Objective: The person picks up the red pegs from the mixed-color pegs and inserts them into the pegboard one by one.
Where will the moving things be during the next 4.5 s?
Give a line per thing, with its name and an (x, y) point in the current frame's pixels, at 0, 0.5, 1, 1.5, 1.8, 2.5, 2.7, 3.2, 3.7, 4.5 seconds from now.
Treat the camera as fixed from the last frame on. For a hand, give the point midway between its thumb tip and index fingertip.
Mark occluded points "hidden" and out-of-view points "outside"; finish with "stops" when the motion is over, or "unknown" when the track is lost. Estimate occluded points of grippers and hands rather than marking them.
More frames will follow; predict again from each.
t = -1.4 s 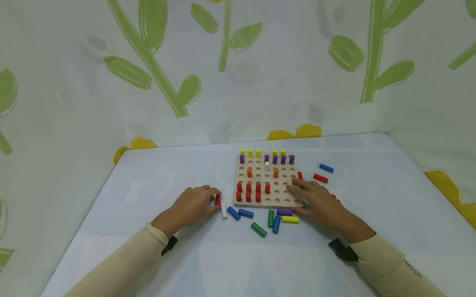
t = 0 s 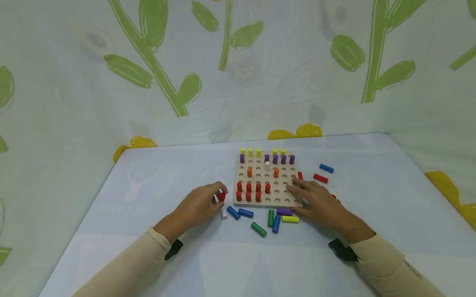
red peg: (222, 197) (236, 196) (248, 194) (254, 194) (255, 193) (261, 193) (264, 191) (266, 194) stops
left hand: (224, 201) (238, 199) (252, 197) (256, 196) (256, 196) (266, 195) stops

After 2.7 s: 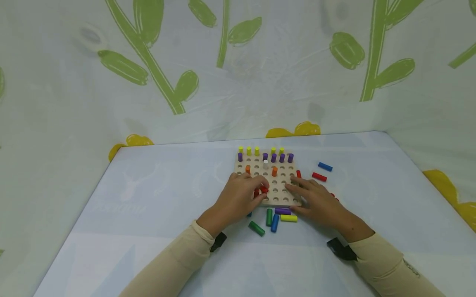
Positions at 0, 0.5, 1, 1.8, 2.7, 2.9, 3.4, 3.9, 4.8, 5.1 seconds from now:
left hand: (266, 194) (268, 197) (268, 196) (268, 195) (267, 197) (268, 197) (249, 191) (244, 192) (240, 194) (240, 195)
right hand: (286, 198) (286, 199) (286, 198) (286, 198) (286, 198) (286, 198) (286, 199) (287, 199) (271, 205) (269, 207)

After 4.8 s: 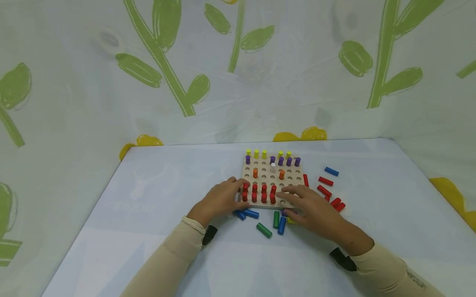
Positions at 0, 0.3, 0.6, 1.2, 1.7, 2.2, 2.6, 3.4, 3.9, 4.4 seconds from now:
red peg: (324, 191) (324, 191) (324, 191) (324, 191) (323, 188) (322, 188) (314, 187) (297, 185) (288, 187) (284, 189)
right hand: (278, 207) (276, 209) (290, 202) (317, 191) (319, 192) (317, 192) (310, 190) (293, 190) (286, 190) (283, 192)

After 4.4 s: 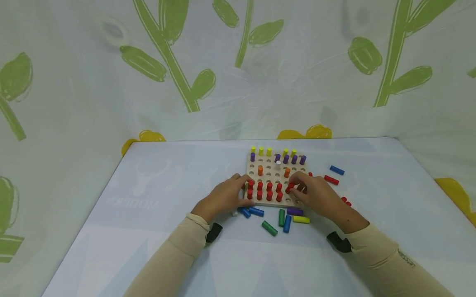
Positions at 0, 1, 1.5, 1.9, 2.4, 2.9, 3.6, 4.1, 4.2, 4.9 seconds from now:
right hand: (289, 190) (288, 192) (290, 189) (297, 184) (311, 175) (311, 176) (310, 179) stops

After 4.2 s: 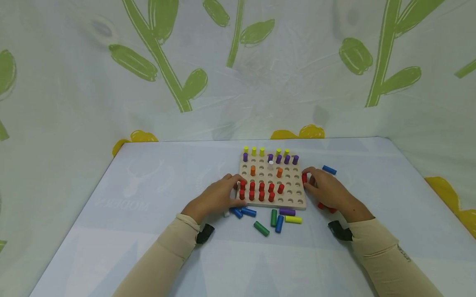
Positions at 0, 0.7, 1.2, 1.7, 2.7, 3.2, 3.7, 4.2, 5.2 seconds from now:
red peg: (304, 178) (306, 177) (307, 175) (307, 172) (300, 173) (293, 178) (289, 181) (286, 185) (286, 187)
right hand: (302, 180) (303, 180) (302, 177) (302, 172) (293, 174) (286, 179) (283, 184) (280, 188) (278, 191)

